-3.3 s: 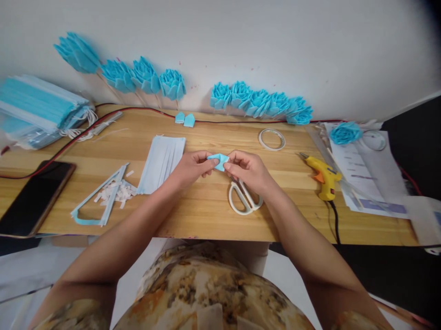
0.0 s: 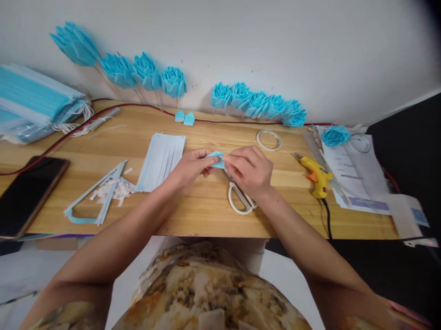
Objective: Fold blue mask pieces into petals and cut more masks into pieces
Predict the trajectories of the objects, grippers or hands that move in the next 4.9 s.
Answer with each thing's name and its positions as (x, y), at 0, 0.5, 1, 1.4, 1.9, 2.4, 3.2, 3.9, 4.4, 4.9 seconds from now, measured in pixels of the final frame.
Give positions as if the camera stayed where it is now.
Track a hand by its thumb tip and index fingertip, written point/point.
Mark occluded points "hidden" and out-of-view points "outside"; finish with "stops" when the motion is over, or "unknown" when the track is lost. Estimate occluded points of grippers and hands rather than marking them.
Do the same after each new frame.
blue mask petal: (217, 159) (217, 159) (216, 159) (216, 158) (217, 157) (220, 160) (224, 153) (227, 162) (224, 156) (210, 142)
left hand: (223, 160)/(215, 164) (221, 158)/(214, 163) (222, 159)/(215, 164) (225, 158)/(217, 162) (218, 154)/(217, 160) (217, 155)/(213, 166) (224, 158)/(216, 164) (230, 168)/(217, 174) (229, 164)/(215, 170) (209, 146)/(204, 153)
right hand: (228, 160)/(219, 160) (230, 160)/(222, 160) (226, 161)/(219, 159) (225, 161)/(218, 161) (226, 160)/(219, 159) (233, 155)/(228, 145) (228, 159)/(224, 144) (230, 157)/(224, 148) (232, 156)/(226, 145) (234, 156)/(228, 152)

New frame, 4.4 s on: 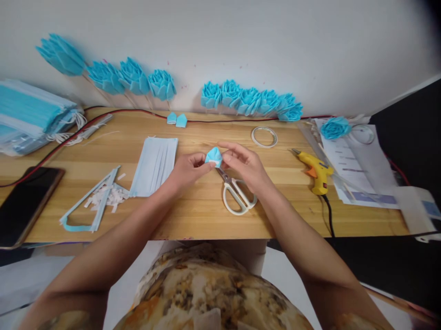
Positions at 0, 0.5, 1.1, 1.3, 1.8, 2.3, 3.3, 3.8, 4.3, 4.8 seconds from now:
blue mask petal: (214, 157) (199, 143) (198, 140) (197, 142) (202, 147) (212, 158) (212, 159) (209, 156) (216, 159) (215, 161)
left hand: (219, 164)/(206, 171) (198, 147)/(195, 154) (198, 145)/(197, 149) (198, 141)/(197, 149) (201, 146)/(200, 155) (211, 155)/(208, 166) (213, 156)/(209, 166) (212, 154)/(207, 163) (219, 157)/(212, 165) (220, 164)/(212, 169)
right hand: (222, 156)/(217, 145) (226, 156)/(221, 152) (218, 163)/(215, 163) (218, 161)/(216, 162) (220, 160)/(220, 163) (225, 159)/(218, 160) (222, 161)/(213, 164) (218, 166)/(209, 162) (218, 163)/(216, 144) (218, 162)/(215, 147)

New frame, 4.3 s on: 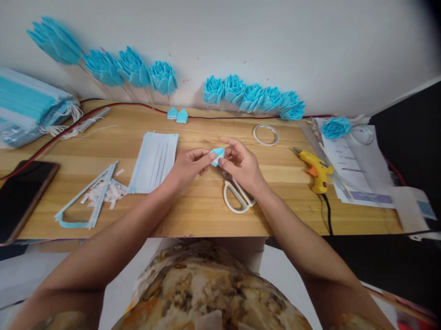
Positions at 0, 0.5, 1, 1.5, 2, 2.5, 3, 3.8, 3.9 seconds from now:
blue mask petal: (218, 156) (216, 158) (220, 156) (221, 164) (220, 152) (218, 156) (224, 166) (217, 152) (216, 151)
left hand: (221, 154)/(214, 162) (222, 160)/(214, 166) (219, 163)/(211, 168) (223, 168)/(215, 171) (218, 155)/(212, 163) (217, 159)/(211, 162) (222, 167)/(217, 170) (215, 155)/(208, 161) (214, 154)/(207, 161)
right hand: (219, 160)/(218, 140) (219, 159)/(216, 143) (226, 149)/(221, 141) (221, 156)/(218, 143) (220, 158)/(218, 140) (222, 156)/(219, 139) (218, 159)/(216, 144) (219, 158)/(223, 163) (219, 158)/(222, 163)

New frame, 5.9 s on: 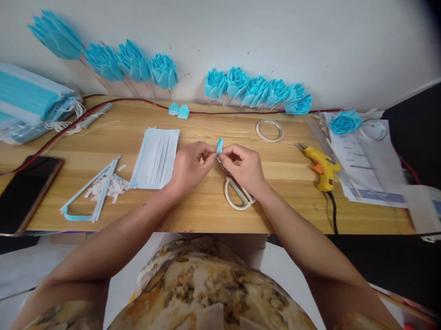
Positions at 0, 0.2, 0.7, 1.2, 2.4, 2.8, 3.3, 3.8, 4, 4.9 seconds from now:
left hand: (212, 155)/(215, 158) (212, 155)/(214, 158) (210, 143)/(209, 139) (217, 153)/(210, 158) (217, 156)/(211, 159) (213, 155)/(210, 159) (213, 148)/(208, 155) (223, 158)/(218, 159) (221, 157)/(217, 161) (215, 154)/(216, 154)

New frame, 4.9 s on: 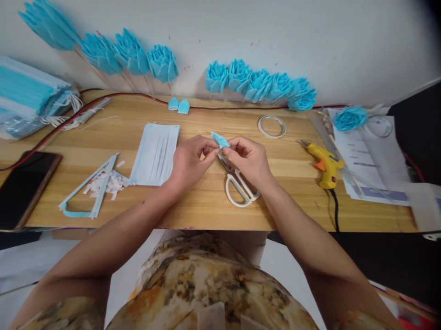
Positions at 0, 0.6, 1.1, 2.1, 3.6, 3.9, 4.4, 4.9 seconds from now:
blue mask petal: (220, 141) (221, 144) (218, 145) (218, 141) (195, 109) (192, 109) (193, 110) (196, 109)
left hand: (216, 150)/(217, 151) (216, 152)/(218, 152) (216, 144)/(212, 148) (213, 136)/(206, 149) (159, 111)/(169, 111) (164, 109)/(177, 104) (164, 112)/(177, 108) (163, 113)/(173, 106)
right hand: (222, 149)/(225, 153) (221, 152)/(223, 155) (220, 151)/(224, 154) (219, 138)/(212, 126) (199, 108)/(197, 102) (186, 117)/(179, 93) (186, 113)/(182, 96) (208, 116)/(201, 103)

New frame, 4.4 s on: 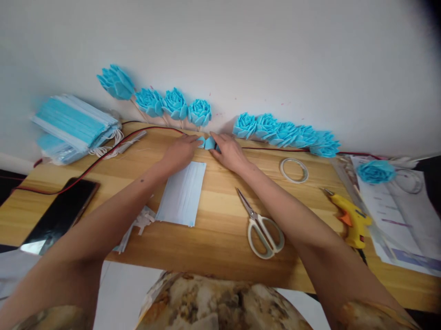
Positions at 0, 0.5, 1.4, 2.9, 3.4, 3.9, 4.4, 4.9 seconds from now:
white-handled scissors: (258, 226) (258, 226) (258, 226) (255, 223) (291, 223) (297, 232) (286, 236) (287, 234)
thin white tape roll: (294, 171) (294, 171) (292, 170) (252, 173) (247, 170) (250, 172) (256, 175) (261, 178)
left hand: (192, 148)/(203, 143) (192, 150)/(201, 142) (234, 195)/(237, 184) (248, 182)/(242, 185) (243, 174)/(242, 183) (247, 177)/(243, 185) (252, 188)/(250, 190) (254, 197)/(255, 196)
right hand: (212, 149)/(209, 133) (235, 159)/(229, 145) (297, 182)/(291, 175) (256, 233)/(255, 218) (283, 235)/(279, 206) (310, 254)/(274, 216) (310, 260)/(257, 229) (309, 254)/(259, 227)

